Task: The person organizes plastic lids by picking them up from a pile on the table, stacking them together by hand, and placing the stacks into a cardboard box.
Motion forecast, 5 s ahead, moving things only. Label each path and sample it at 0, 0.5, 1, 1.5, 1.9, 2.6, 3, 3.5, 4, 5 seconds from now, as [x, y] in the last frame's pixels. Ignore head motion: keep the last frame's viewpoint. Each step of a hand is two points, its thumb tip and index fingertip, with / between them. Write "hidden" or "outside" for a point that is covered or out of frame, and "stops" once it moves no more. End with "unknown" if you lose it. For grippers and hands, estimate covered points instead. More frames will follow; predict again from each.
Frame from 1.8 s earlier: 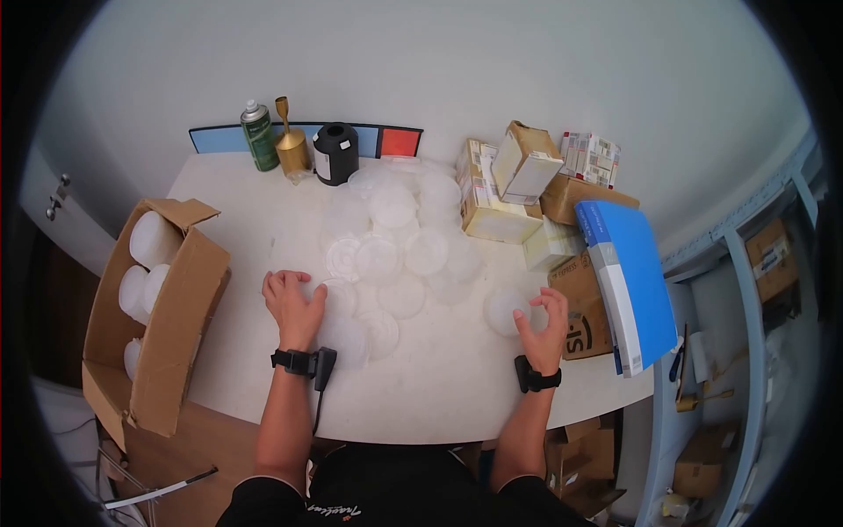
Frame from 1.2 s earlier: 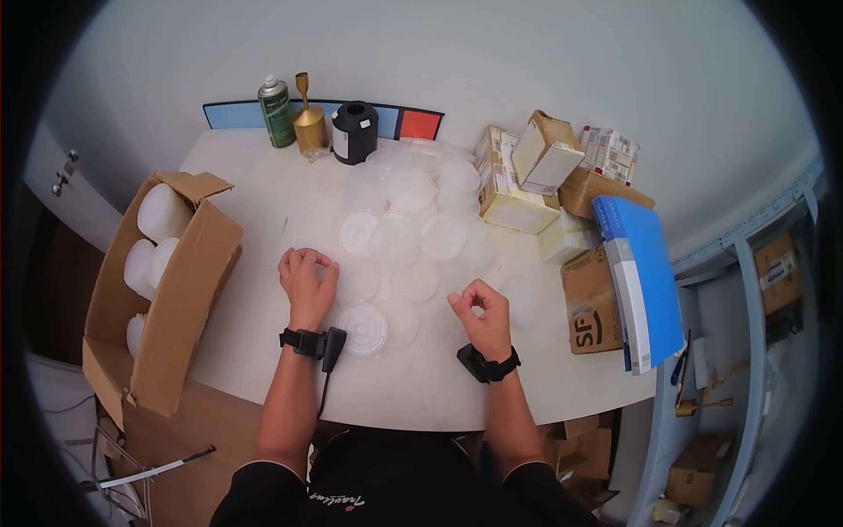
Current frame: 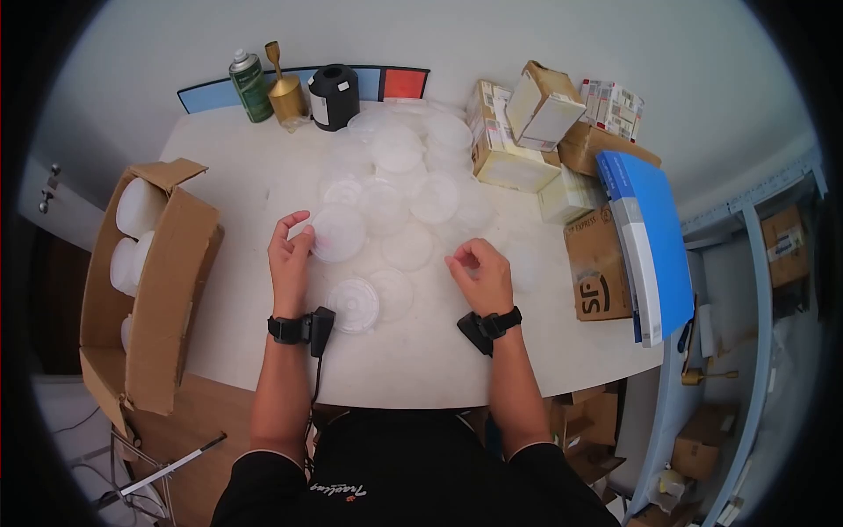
translucent plastic lid: [336, 233] [396, 255] [407, 255] [413, 266] [410, 261] [418, 260] [534, 250] [524, 261] stops
translucent plastic lid: [389, 295] [389, 295] [389, 295] [389, 295] [389, 295] [389, 295] [389, 295] [389, 295] [378, 285] [385, 268]
left hand: [309, 228]/[307, 215] [367, 252]/[370, 225] [386, 272]/[388, 265] [396, 286]/[391, 282] [403, 291]/[403, 277] [410, 303]/[415, 262] [401, 313]/[389, 252] [395, 317]/[383, 253] [388, 306]/[383, 243] [397, 295]/[377, 224]
right hand: [451, 259]/[462, 258] [424, 275]/[431, 270] [427, 276]/[436, 277] [438, 266]/[447, 263] [413, 285]/[428, 258] [410, 291]/[433, 244] [510, 270]/[548, 228] [520, 284]/[542, 237] [515, 289]/[535, 239] [399, 285]/[410, 243]

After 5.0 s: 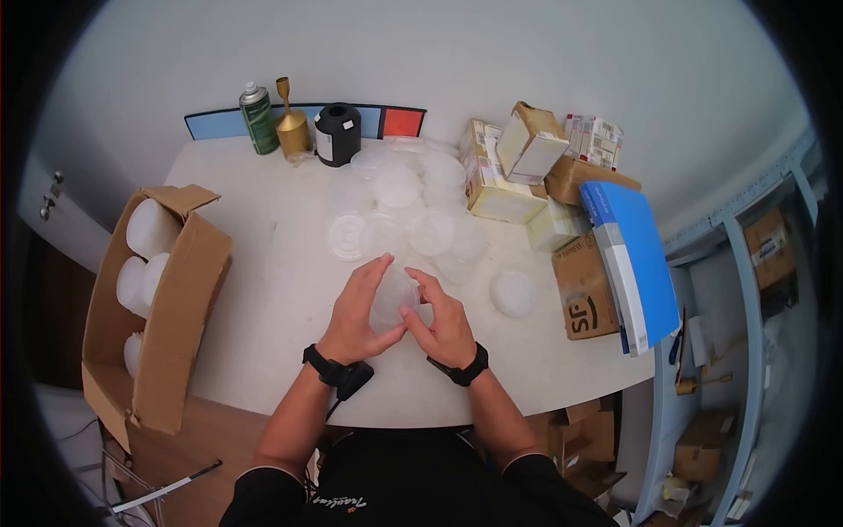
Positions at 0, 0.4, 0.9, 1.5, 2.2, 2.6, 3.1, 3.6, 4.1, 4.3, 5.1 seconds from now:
translucent plastic lid: [395, 295] [429, 279] [419, 285] [408, 310] [472, 299] [521, 290] [518, 291] hidden hidden hidden hidden
stack of translucent plastic lids: [514, 292] [514, 292] [514, 292] [514, 292] [514, 292] [514, 292] [514, 292] [515, 292] [501, 300] [490, 301] [424, 303]
left hand: [404, 320]/[387, 255] [395, 311]/[391, 275] [388, 299]/[391, 300] [375, 301]/[376, 313] [366, 289]/[369, 293] [365, 285]/[366, 291] [367, 285]/[368, 290] [367, 285]/[368, 291] [370, 287]/[370, 292] [374, 290]/[373, 291] [403, 321]/[401, 291]
right hand: [406, 311]/[415, 273] [442, 287]/[445, 273] [426, 298]/[430, 281] [406, 340]/[415, 297] [453, 320]/[483, 285] [508, 303]/[539, 286] [500, 304]/[532, 286] [508, 297]/[542, 280] [492, 306]/[522, 283] [483, 307]/[503, 286] [426, 320]/[432, 285]

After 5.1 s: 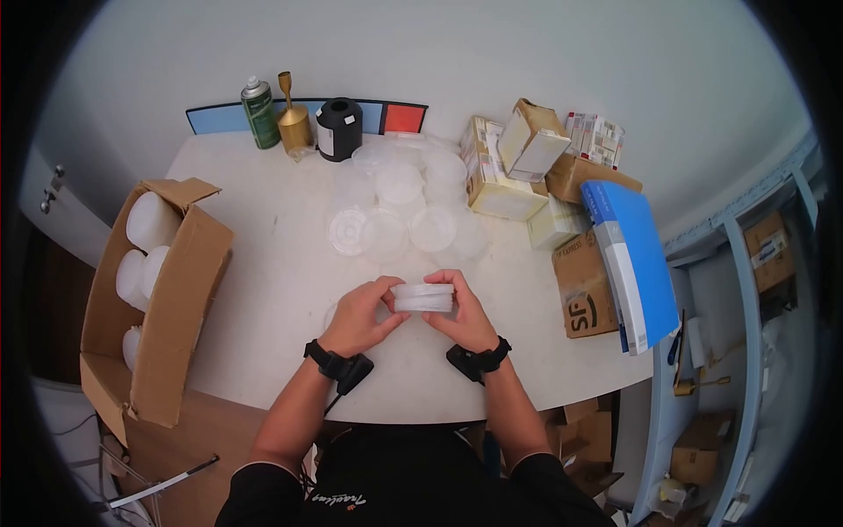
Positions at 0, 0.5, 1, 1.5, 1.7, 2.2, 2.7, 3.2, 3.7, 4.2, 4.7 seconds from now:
stack of translucent plastic lids: [423, 298] [421, 299] [422, 299] [420, 298] [420, 301] [415, 301] [412, 297] [366, 276] [54, 296] [116, 341] [123, 352]
left hand: [402, 316]/[400, 285] [403, 314]/[400, 286] [400, 307]/[395, 295] [401, 302]/[399, 295] [402, 304]/[399, 299] [408, 315]/[402, 291] [402, 300]/[397, 279] [347, 284]/[337, 256] [44, 297]/[49, 281] [103, 336]/[104, 323] [106, 344]/[111, 335]
right hand: [425, 316]/[432, 280] [426, 319]/[428, 274] [432, 311]/[432, 273] [429, 313]/[432, 265] [429, 313]/[429, 266] [419, 313]/[428, 291] [423, 311]/[427, 290] [448, 300]/[448, 273] [449, 291]/[449, 271] stops

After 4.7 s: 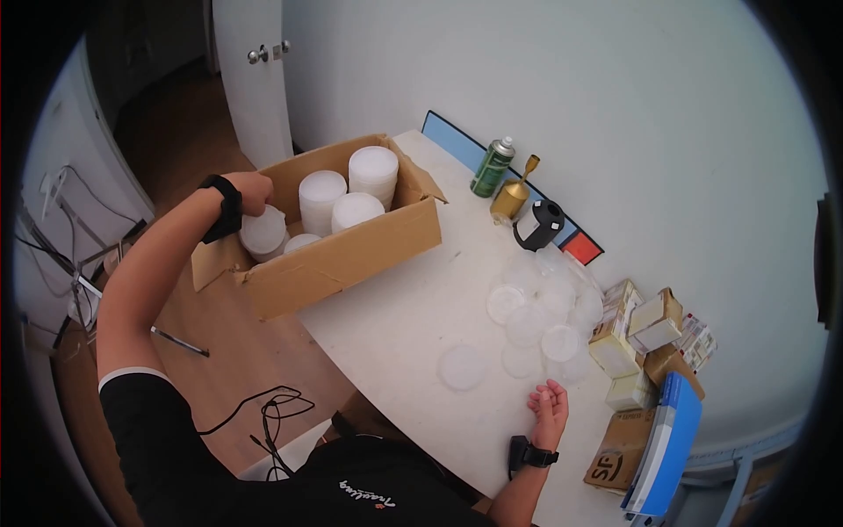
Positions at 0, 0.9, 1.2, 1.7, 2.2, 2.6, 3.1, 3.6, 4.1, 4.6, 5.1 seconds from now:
translucent plastic lid: [461, 368] [461, 368] [461, 368] [464, 368] [541, 361] [543, 386] [550, 388] [554, 386] [561, 388] [565, 391] [526, 390]
translucent plastic lid: hidden hidden hidden hidden hidden [494, 375] [494, 375] [500, 370] [558, 359] [547, 376] [532, 382]
left hand: [252, 209]/[259, 207] [409, 237]/[404, 218] [451, 371]/[488, 336] [445, 370]/[490, 370] [535, 384]/[562, 345] [537, 401]/[558, 358] [475, 379]/[481, 347] [494, 362]/[490, 349] [542, 355]/[551, 352] [534, 382]/[543, 385] [539, 388]/[538, 380]
right hand: [545, 391]/[548, 381] [538, 393]/[544, 382] [538, 395]/[545, 383] [544, 394]/[550, 384] [542, 396]/[547, 387] [552, 394]/[553, 396] [565, 395]/[564, 394] [562, 395]/[565, 392] [572, 398]/[569, 385] [574, 395]/[571, 385] [543, 392]/[539, 389]

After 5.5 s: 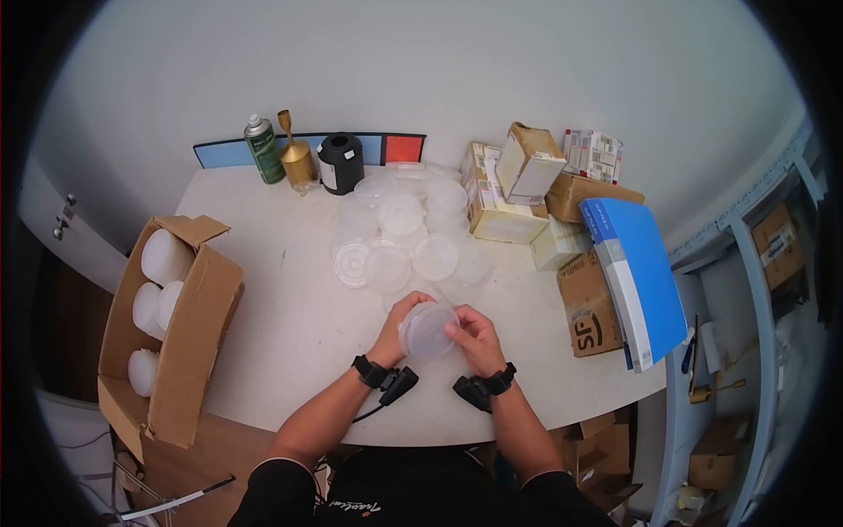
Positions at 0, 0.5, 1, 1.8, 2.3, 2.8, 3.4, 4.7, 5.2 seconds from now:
translucent plastic lid: [431, 332] [454, 308] [450, 311] [447, 313] [444, 320] [444, 324] [443, 326] [432, 309] [524, 280]
translucent plastic lid: [424, 329] [448, 307] [448, 310] [446, 313] [443, 320] [443, 324] [441, 326] [432, 310] hidden
left hand: [438, 318]/[435, 311] [424, 294]/[436, 301] [426, 299]/[441, 298] [421, 297]/[438, 303] [417, 297]/[425, 311] [420, 299]/[422, 313] [418, 297]/[426, 312] [410, 285]/[411, 291] [358, 268]/[357, 265]
right hand: [447, 326]/[445, 320] [473, 308]/[478, 309] [465, 314]/[465, 309] [463, 312]/[462, 309] [461, 316]/[457, 312] [461, 317]/[457, 316] [458, 320]/[454, 317] [453, 328]/[450, 314] [535, 294]/[532, 287]

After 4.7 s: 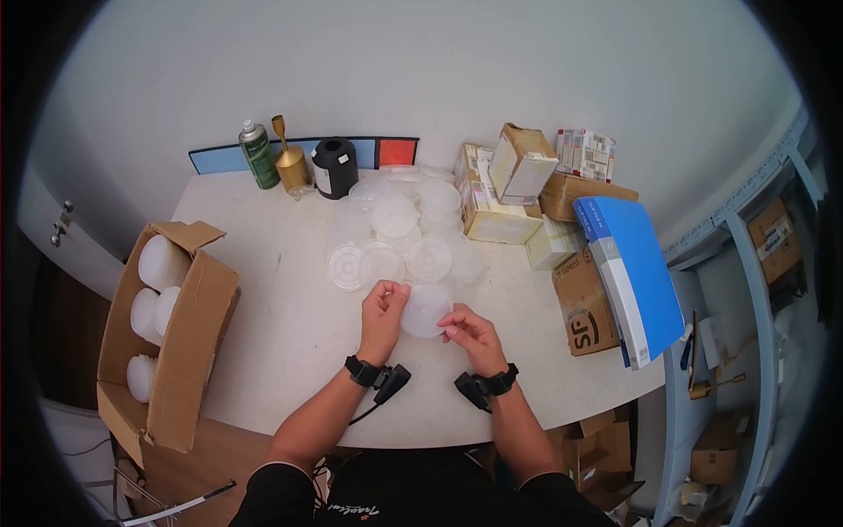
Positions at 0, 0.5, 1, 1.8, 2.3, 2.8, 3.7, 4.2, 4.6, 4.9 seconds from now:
translucent plastic lid: [427, 311] [519, 280] [513, 297] [504, 302] [512, 298] [472, 285] [417, 302] stops
translucent plastic lid: [381, 267] [381, 267] [381, 267] [381, 267] [377, 275] [408, 294] [417, 302] stops
left hand: [405, 287]/[406, 293] [353, 271]/[351, 268] [377, 284]/[366, 262] [388, 293]/[386, 288] [368, 279]/[366, 267] [389, 283]/[392, 278] [394, 288]/[396, 283] stops
right hand: [449, 329]/[445, 315] [530, 294]/[527, 287] [523, 299]/[523, 302] [518, 300]/[523, 304] [518, 300]/[523, 297] [474, 298]/[476, 283] [436, 309]/[424, 307] [444, 302]/[426, 302] [428, 310]/[422, 304] [431, 307]/[422, 304]

